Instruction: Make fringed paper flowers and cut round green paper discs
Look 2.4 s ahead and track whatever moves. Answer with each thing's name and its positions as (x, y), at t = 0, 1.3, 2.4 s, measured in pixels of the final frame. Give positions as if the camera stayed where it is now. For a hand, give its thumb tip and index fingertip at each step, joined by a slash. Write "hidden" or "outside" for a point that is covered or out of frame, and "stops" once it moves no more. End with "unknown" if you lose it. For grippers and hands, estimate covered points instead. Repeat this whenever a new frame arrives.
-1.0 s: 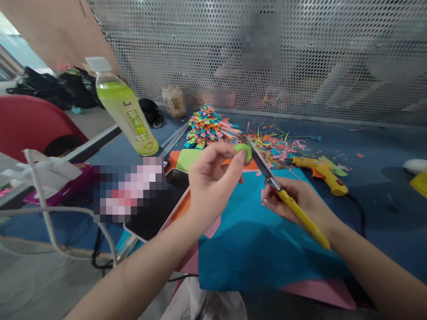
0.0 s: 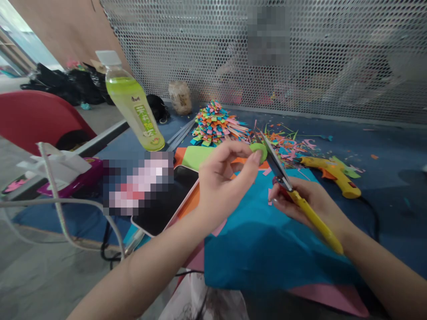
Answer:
yellow-handled scissors: (295, 196) (292, 194) (320, 157)
small green paper disc: (259, 151) (256, 149) (245, 149)
left hand: (267, 152)/(255, 158) (263, 149)/(254, 155) (250, 148)/(246, 139)
right hand: (267, 202)/(275, 202) (267, 205)/(281, 203) (293, 155)/(298, 168)

